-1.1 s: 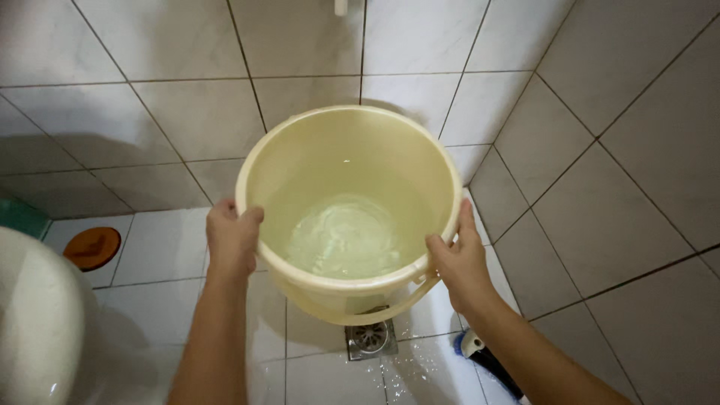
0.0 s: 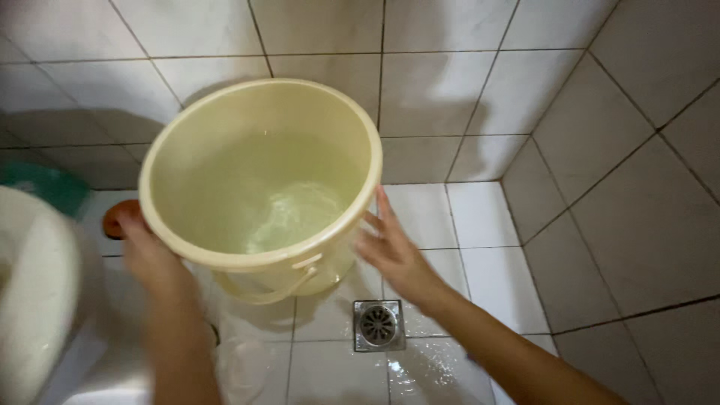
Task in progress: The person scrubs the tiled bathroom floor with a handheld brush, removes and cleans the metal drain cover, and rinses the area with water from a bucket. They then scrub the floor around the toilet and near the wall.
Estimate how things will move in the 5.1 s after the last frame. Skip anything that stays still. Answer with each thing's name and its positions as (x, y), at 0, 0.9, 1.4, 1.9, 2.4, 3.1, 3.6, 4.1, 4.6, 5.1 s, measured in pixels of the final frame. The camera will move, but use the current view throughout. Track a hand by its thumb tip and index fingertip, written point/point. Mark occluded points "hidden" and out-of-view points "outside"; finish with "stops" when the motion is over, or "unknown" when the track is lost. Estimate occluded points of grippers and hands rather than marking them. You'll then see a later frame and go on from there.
pale yellow plastic bucket: (263, 191) (407, 178) stops
black and white scrub brush: hidden (513, 339) (523, 334) (499, 312) (457, 381) outside (556, 373) (595, 352) (497, 360) (498, 263)
clear plastic cup: (242, 367) (378, 297) (441, 217) (337, 313) stops
left hand: (142, 226)/(161, 219) (376, 321)/(379, 309) (471, 253)/(467, 244) (342, 344)/(350, 319) (406, 384)/(416, 360) outside/(490, 391) (521, 365)/(535, 356) (555, 344)/(576, 331) (483, 359)/(495, 336) (469, 269)/(479, 255)
right hand: (363, 247)/(391, 198) (506, 362)/(516, 326) (514, 353)/(515, 316) (495, 334)/(502, 302) (471, 399)/(461, 360) outside (571, 402)/(563, 369) (595, 372)/(599, 345) (513, 382)/(510, 365) (495, 282)/(500, 260)

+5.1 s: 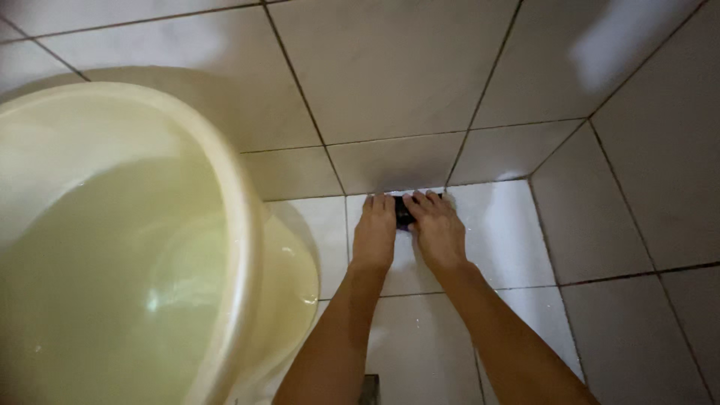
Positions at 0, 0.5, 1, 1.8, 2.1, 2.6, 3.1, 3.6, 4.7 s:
black and white scrub brush: (405, 210) (401, 282) (392, 302) (599, 265) (569, 372) (375, 207) (490, 219) (428, 257) (431, 209)
left hand: (385, 225)/(387, 203) (385, 303)/(384, 276) (379, 309)/(371, 285) (480, 290)/(511, 262) (447, 329)/(471, 287) (320, 330)/(318, 288) (381, 338)/(388, 294) (382, 332)/(381, 289) (373, 335)/(372, 293)
right hand: (417, 227)/(409, 199) (414, 298)/(403, 271) (400, 319)/(391, 293) (577, 283)/(616, 260) (542, 362)/(587, 339) (359, 226)/(370, 190) (474, 232)/(494, 199) (423, 278)/(430, 238) (418, 223)/(428, 194)

